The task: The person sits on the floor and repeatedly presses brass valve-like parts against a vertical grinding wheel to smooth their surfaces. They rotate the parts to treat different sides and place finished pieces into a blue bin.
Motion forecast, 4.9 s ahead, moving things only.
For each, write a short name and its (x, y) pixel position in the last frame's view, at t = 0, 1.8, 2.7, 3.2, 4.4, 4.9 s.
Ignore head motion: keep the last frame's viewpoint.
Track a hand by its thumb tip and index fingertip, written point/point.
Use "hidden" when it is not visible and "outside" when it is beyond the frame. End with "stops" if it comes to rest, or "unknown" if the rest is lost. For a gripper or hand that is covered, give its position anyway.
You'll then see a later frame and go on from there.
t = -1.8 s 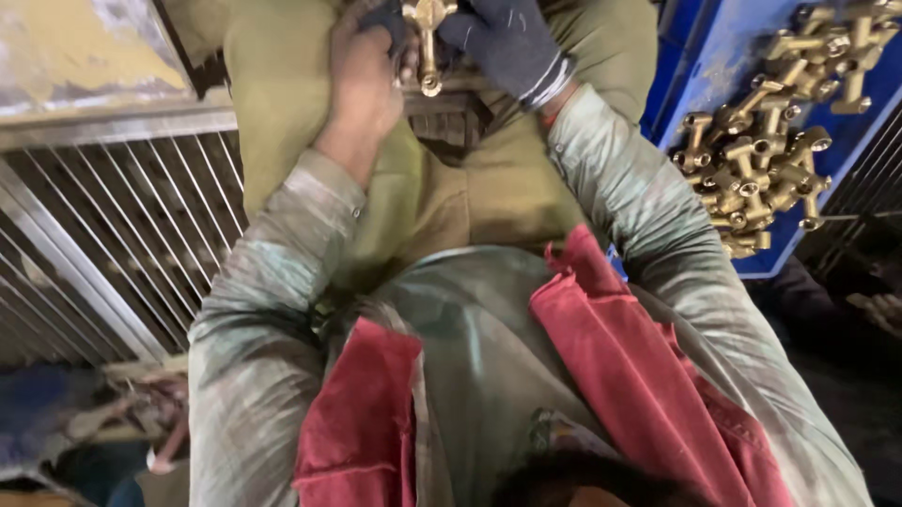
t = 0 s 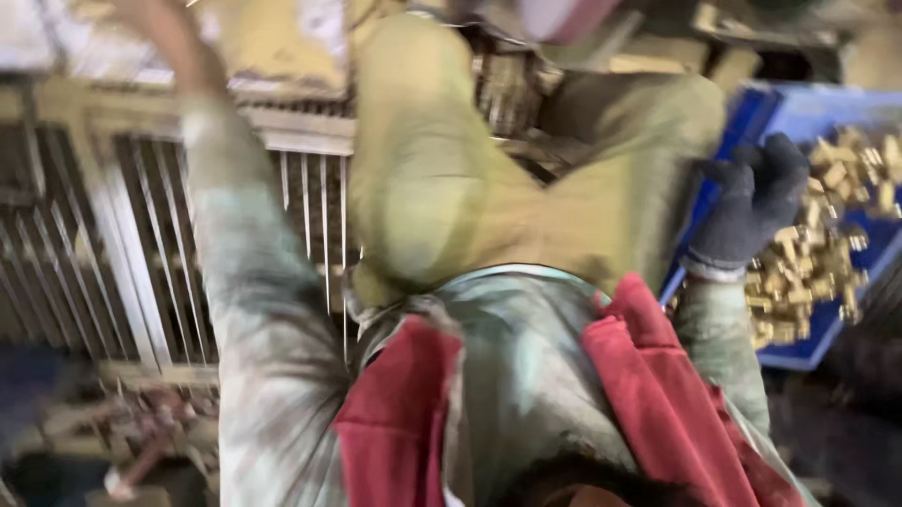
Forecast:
brass valve body: hidden (763, 107) (541, 25) (504, 37) (592, 125) (540, 57)
left hand: outside (518, 60)/(525, 45) (460, 7)/(474, 10) (447, 15)/(461, 20) (534, 129)/(563, 88) (492, 61)/(503, 35)
right hand: (739, 171)/(768, 146) (787, 96)/(778, 82) (646, 14)/(617, 21) (579, 34)/(566, 44) (605, 138)/(625, 102) (552, 56)/(553, 36)

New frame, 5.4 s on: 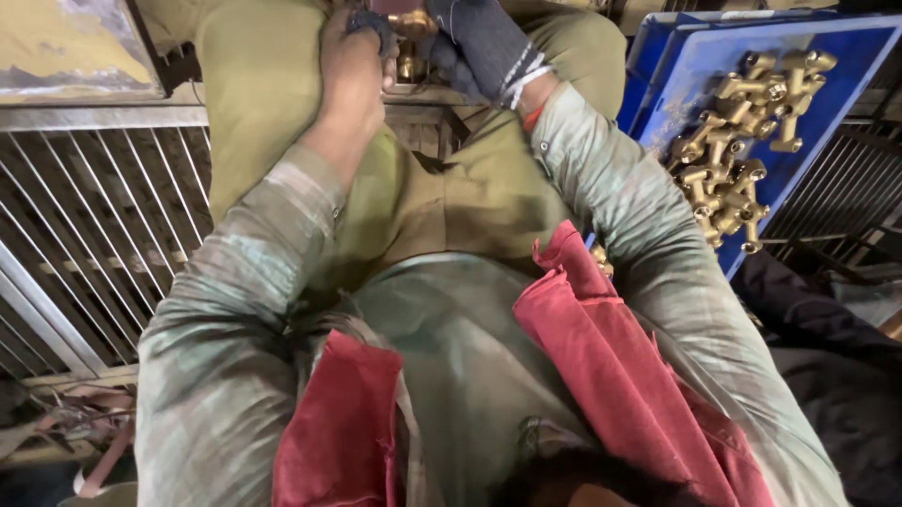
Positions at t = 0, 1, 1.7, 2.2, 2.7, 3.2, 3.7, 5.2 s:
brass valve body: (410, 35) (522, 121) (436, 22) (439, 14) (417, 20) (391, 13) outside outside
left hand: (374, 34)/(380, 15) (408, 97)/(431, 107) (363, 28)/(361, 13) outside (323, 17)/outside (322, 2)/outside outside outside
right hand: (436, 21)/(439, 49) (570, 100)/(595, 66) (472, 10)/(475, 16) (440, 24)/(459, 2) (498, 14)/(487, 44) outside/(450, 12) outside outside

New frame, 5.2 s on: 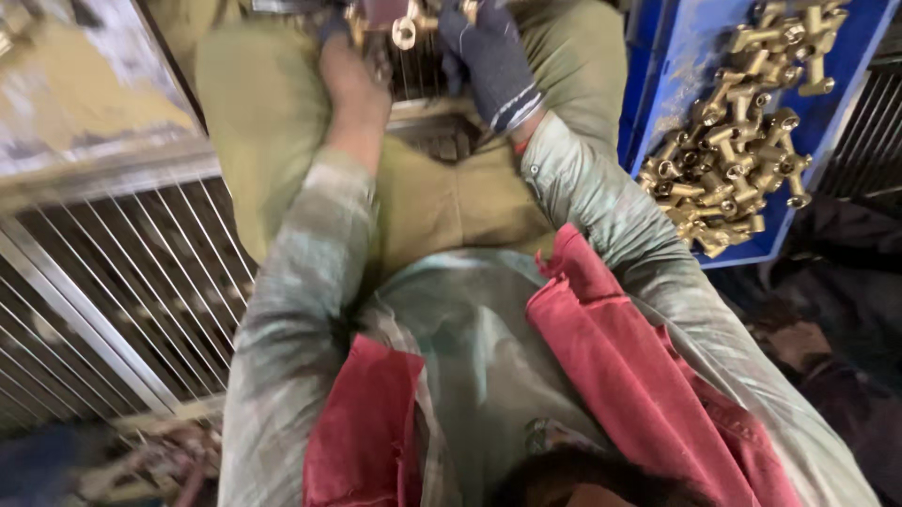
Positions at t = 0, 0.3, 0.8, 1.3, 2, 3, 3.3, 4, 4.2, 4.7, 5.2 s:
brass valve body: (407, 27) (421, 55) (459, 52) (387, 35) (420, 36) (395, 46) (386, 40) (433, 36) (432, 21) (492, 75) (475, 115)
left hand: (341, 27)/(359, 29) (386, 37)/(397, 34) (378, 60)/(403, 49) (316, 13)/(336, 16) (358, 50)/(324, 10) (329, 40)/(349, 43) (321, 37)/(315, 4) (351, 45)/(364, 36) (358, 13)/(375, 19) (349, 64)/(363, 54) (411, 131)/(427, 84)
right hand: (448, 15)/(453, 26) (472, 51)/(465, 48) (508, 59)/(498, 40) (460, 10)/(447, 22) (481, 14)/(466, 36) (465, 51)/(462, 51) (450, 4)/(439, 18) (485, 15)/(480, 27) (473, 27)/(478, 29) (531, 102)/(502, 71) (462, 134)/(487, 69)

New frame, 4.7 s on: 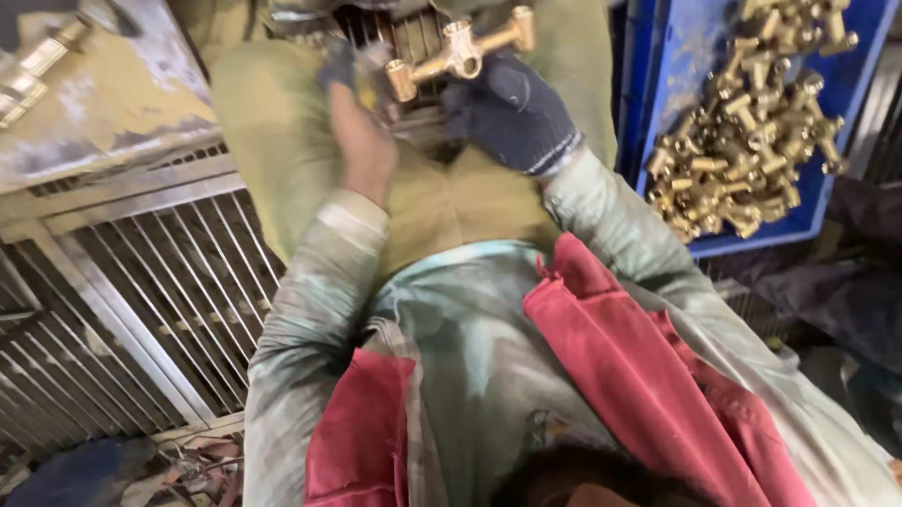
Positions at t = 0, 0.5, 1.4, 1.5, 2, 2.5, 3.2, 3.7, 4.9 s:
brass valve body: (462, 55) (448, 94) (397, 69) (398, 54) (407, 59) (405, 37) (412, 42) stops
left hand: (337, 67)/(350, 58) (390, 117)/(399, 68) (371, 65)/(375, 45) (372, 57)/(378, 40) (374, 71)/(378, 51) (378, 58)/(387, 37) (377, 63)/(384, 40) (379, 69)/(379, 46) (360, 69)/(318, 12)
right hand: (501, 75)/(473, 51) (438, 114)/(451, 45) (393, 64)/(401, 67) (393, 70)/(397, 59) (403, 78)/(393, 19) (423, 24)/(426, 54) (432, 45)/(426, 16) (425, 32)/(429, 61) (442, 42)/(451, 14)

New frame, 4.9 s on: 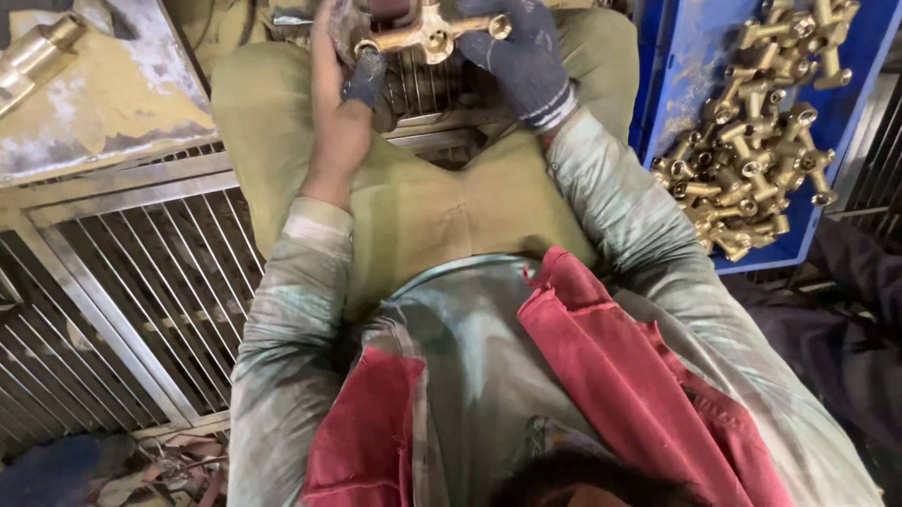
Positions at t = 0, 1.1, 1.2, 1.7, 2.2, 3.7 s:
brass valve body: (434, 35) (423, 31) (422, 27) (465, 33) (452, 82) (427, 34)
left hand: (374, 58)/outside (356, 44)/(353, 24) (357, 49)/(355, 22) (383, 86)/(387, 60) (390, 73)/(384, 32) (356, 65)/(353, 19)
right hand: (460, 34)/(471, 5) (457, 37)/(461, 25) (458, 34)/(462, 33) (518, 43)/(492, 25) (497, 114)/(488, 71) (467, 39)/(461, 29)

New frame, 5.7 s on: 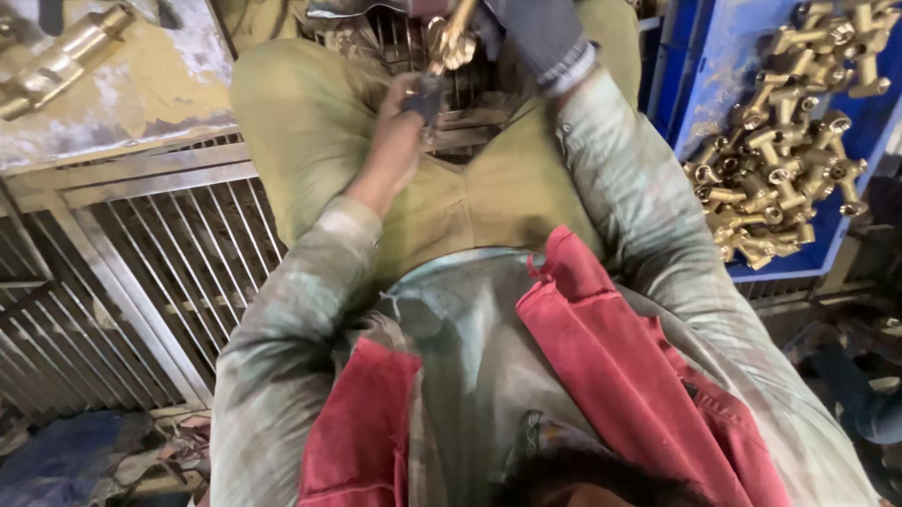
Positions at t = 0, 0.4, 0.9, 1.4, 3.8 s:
brass valve body: (451, 45) (446, 49) (457, 49) (442, 32) (424, 56)
left hand: (425, 112)/(429, 76) (383, 33)/(381, 3) (412, 47)/(415, 36) (388, 37)/(390, 27) (418, 113)/(382, 63)

